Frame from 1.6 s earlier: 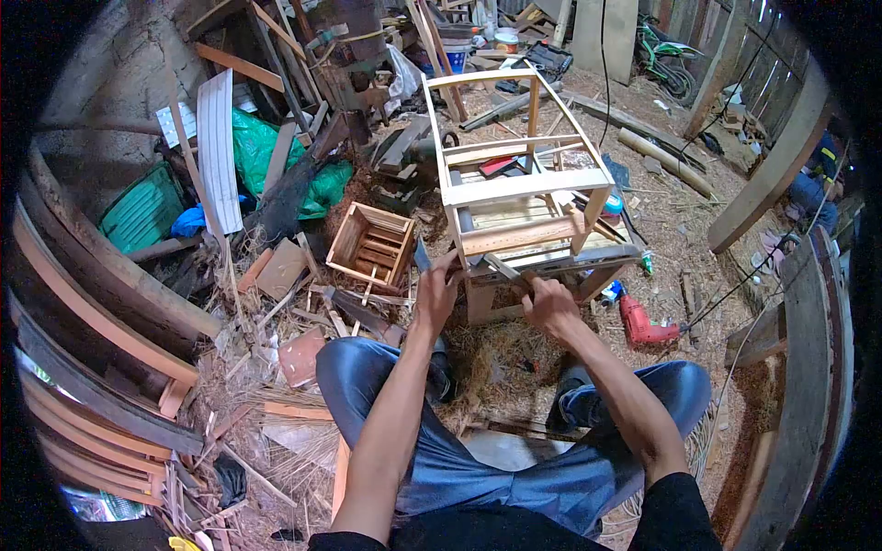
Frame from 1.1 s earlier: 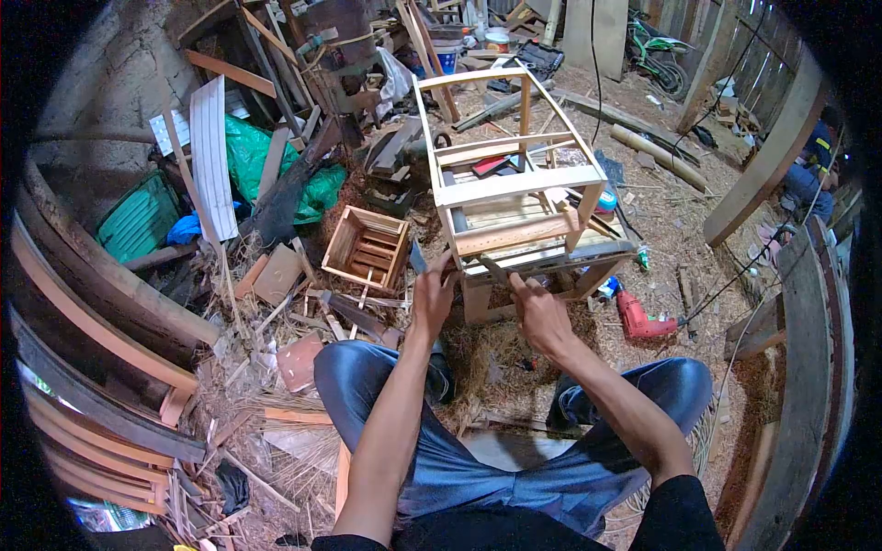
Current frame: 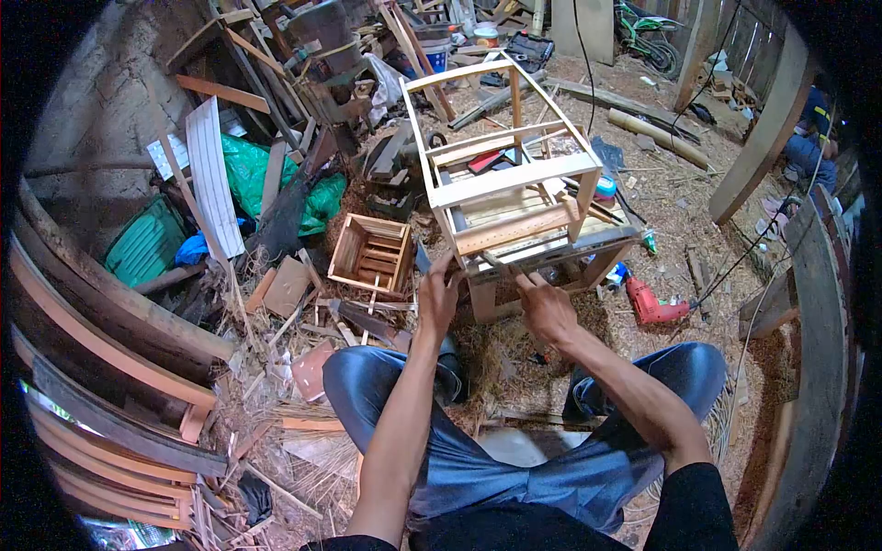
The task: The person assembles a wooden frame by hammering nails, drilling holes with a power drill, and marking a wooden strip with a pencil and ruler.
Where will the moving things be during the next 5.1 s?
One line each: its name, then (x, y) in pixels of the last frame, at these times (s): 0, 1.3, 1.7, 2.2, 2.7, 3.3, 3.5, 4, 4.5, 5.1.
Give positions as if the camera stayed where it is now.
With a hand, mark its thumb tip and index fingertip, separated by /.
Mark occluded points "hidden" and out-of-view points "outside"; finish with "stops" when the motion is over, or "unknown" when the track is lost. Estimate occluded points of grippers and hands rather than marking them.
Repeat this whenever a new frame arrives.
light wooden frame: (496, 165) (503, 167) (500, 148) (446, 120) (437, 50) (476, 100) (444, 84) (427, 81) (425, 70) (484, 69)
wooden-handled hammer: (507, 270) (601, 309) (614, 234) (581, 210) (564, 228) stops
thin wooden strip: hidden hidden hidden hidden hidden hidden hidden hidden (578, 107) (671, 102)
left hand: (455, 267)/(451, 245) (477, 263)/(457, 237) (561, 185)/(524, 150) (415, 39)/(392, 55) (311, 19)/(331, 69) (366, 99)/(392, 127) (348, 85)/(362, 109) (381, 106)/(386, 125) (383, 104)/(389, 119) (405, 106)/(415, 131)
right hand: (532, 298)/(519, 278) (563, 286)/(570, 289) (620, 246)/(623, 233) (591, 221)/(589, 217) (596, 99)/(547, 106) (615, 95)/(570, 103) (581, 120)/(577, 111) (588, 172)/(582, 169) (563, 134)/(557, 134) (667, 140)/(666, 136)

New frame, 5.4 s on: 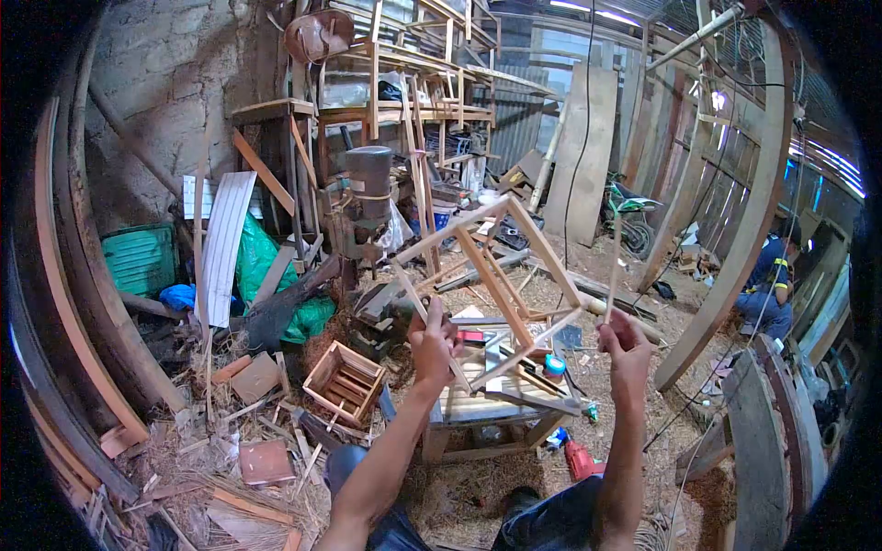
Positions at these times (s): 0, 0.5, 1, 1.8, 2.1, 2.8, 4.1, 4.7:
light wooden frame: (485, 289) (499, 308) (484, 305) (487, 301) (489, 303) (488, 302) (468, 314) (424, 341)
thin wooden strip: (613, 275) (491, 308) (447, 308) (442, 321) (442, 321) (440, 327) (444, 381) (420, 408)
left hand: (435, 295)/(439, 311) (432, 306)/(444, 310) (417, 305)/(430, 304) (413, 310)/(432, 307) (415, 311)/(434, 311) (414, 312)/(434, 313) (425, 371)/(432, 372) (409, 404)/(386, 402)
right hand: (604, 324)/(610, 309) (495, 352)/(497, 325) (479, 365)/(476, 341) (470, 374)/(469, 352) (472, 374)/(471, 352) (464, 378)/(463, 357) (506, 366)/(514, 345) (478, 395)/(477, 371)

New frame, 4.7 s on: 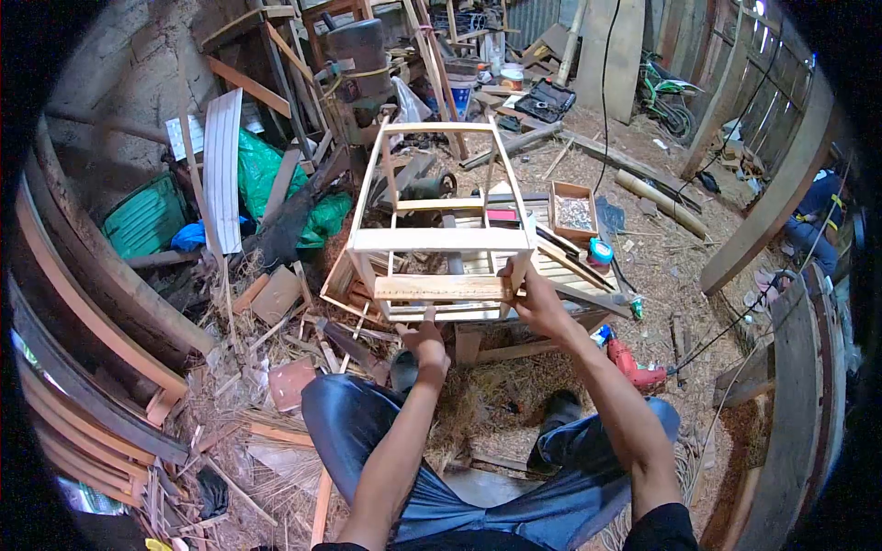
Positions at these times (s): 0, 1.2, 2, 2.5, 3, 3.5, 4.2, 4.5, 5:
light wooden frame: (441, 227) (469, 224) (468, 226) (474, 227) (474, 226) (471, 225) (475, 222) stops
thin wooden strip: (444, 309) (475, 304) (470, 306) (477, 304) stops
left hand: (430, 306)/(405, 305) (460, 299)/(447, 299) (426, 320)/(409, 314) (436, 315)/(428, 294) (435, 310)/(431, 292) (436, 313)/(434, 293) (436, 309)/(436, 291) (438, 307)/(439, 287) (443, 316)/(431, 297)
right hand: (511, 293)/(508, 263) (522, 307)/(523, 306) (528, 302)/(522, 285) (528, 300)/(528, 292) (532, 301)/(530, 290) (534, 294)/(534, 292) (535, 290)/(532, 291) (535, 294)/(532, 296) (542, 297)/(537, 290)

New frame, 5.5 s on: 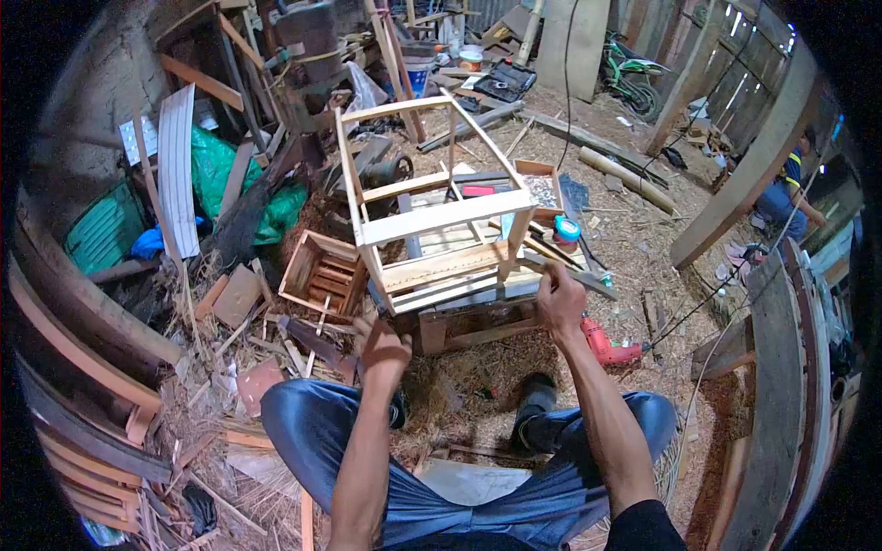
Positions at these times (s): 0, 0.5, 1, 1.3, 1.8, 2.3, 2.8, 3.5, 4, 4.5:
wooden-handled hammer: (580, 277) (580, 277) (580, 277) (551, 250) (569, 256) (590, 262) (560, 282) (538, 304) (535, 304) (543, 292)
left hand: (411, 337)/(380, 308) (554, 205)/(554, 205) (541, 192)/(539, 192) (544, 191)/(538, 190) (592, 191)/(588, 185) (527, 314)/(528, 312) (506, 321)/(510, 321) (508, 315)/(509, 313) (483, 310)/(479, 310) (467, 305)/(465, 301)
right hand: (543, 271)/(544, 262) (579, 238)/(576, 230) (572, 230)/(570, 225) (549, 256)/(551, 247) (534, 262)/(533, 253) (562, 253)/(560, 248) (554, 292)/(556, 299) (519, 303)/(517, 310) (529, 301)/(529, 299) (537, 301)/(546, 286)

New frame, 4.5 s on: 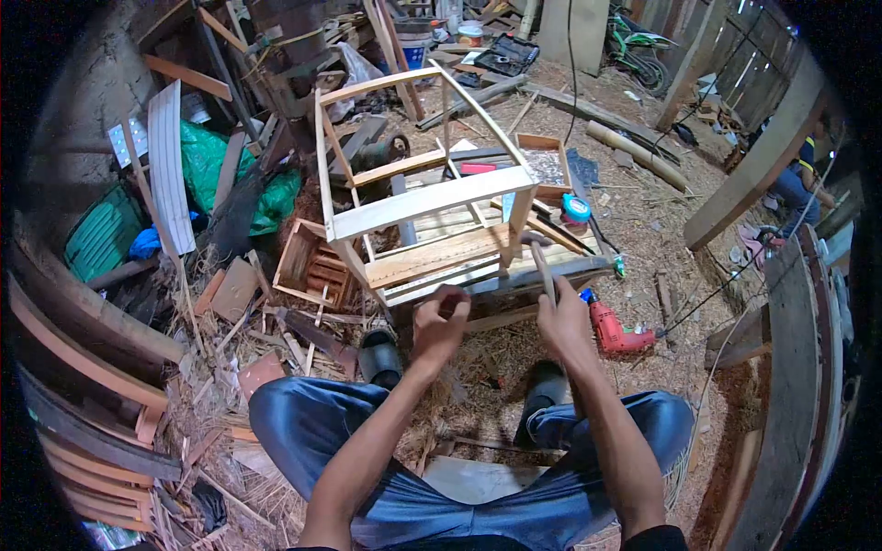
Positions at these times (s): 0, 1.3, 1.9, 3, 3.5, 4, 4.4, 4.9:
wooden-handled hammer: (549, 287) (532, 239) (554, 259) stops
thin wooden strip: (441, 277) (446, 273) (495, 287) (488, 238) (486, 245) (487, 261) (582, 315) (607, 327)
black pencil: hidden hidden (571, 227) (621, 217) (613, 226) (572, 231) (551, 240) (551, 240)
left hand: (465, 298)/(463, 293) (468, 268)/(458, 261) (488, 295)/(484, 289) (465, 257)/(469, 234) (466, 258)/(465, 241) (475, 271)/(472, 259) (566, 319)/(564, 308) (608, 330)/(602, 331)
right hand: (543, 292)/(553, 274) (530, 240)/(532, 220) (573, 234)/(569, 220) (557, 197)/(553, 189) (548, 214)/(546, 212) (564, 240)/(573, 237) (629, 236)/(632, 237) (633, 349)/(637, 331)

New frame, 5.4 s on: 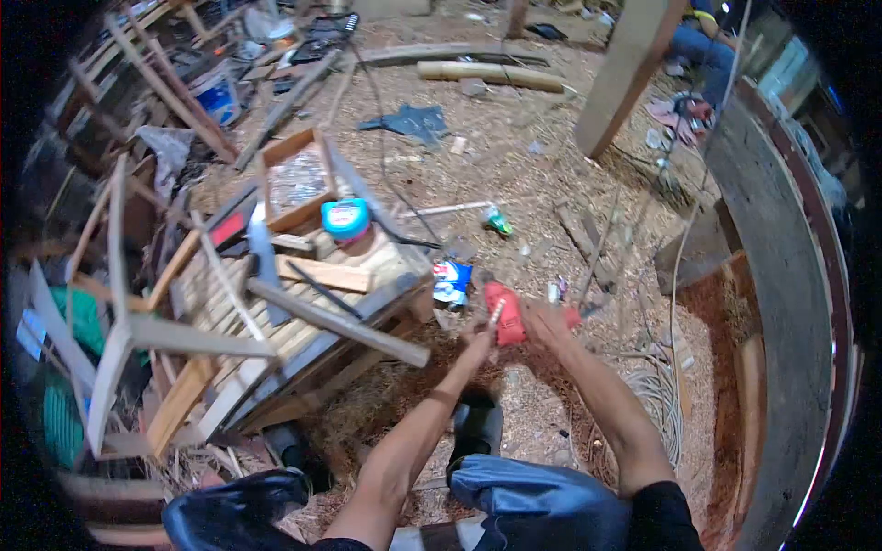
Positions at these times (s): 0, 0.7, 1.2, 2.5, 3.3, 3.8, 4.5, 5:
thin wooden strip: (493, 317) (250, 420) (273, 378) (266, 358) (263, 359) hidden hidden hidden
red power drill: (515, 314) (435, 548) (328, 492) (311, 464) (304, 466) (271, 457) (243, 437) (244, 428)
left hand: (498, 324)/(497, 328) (256, 436)/(259, 415) (270, 408)/(279, 386) (266, 385)/(278, 365) (265, 382)/(275, 365) stops
right hand: (524, 317)/(524, 303) outside/(447, 484) (346, 541)/(336, 470) (337, 515)/(341, 440) (329, 517)/(337, 442) (299, 501)/(306, 438) (260, 469)/(275, 418) (260, 459)/(274, 413)

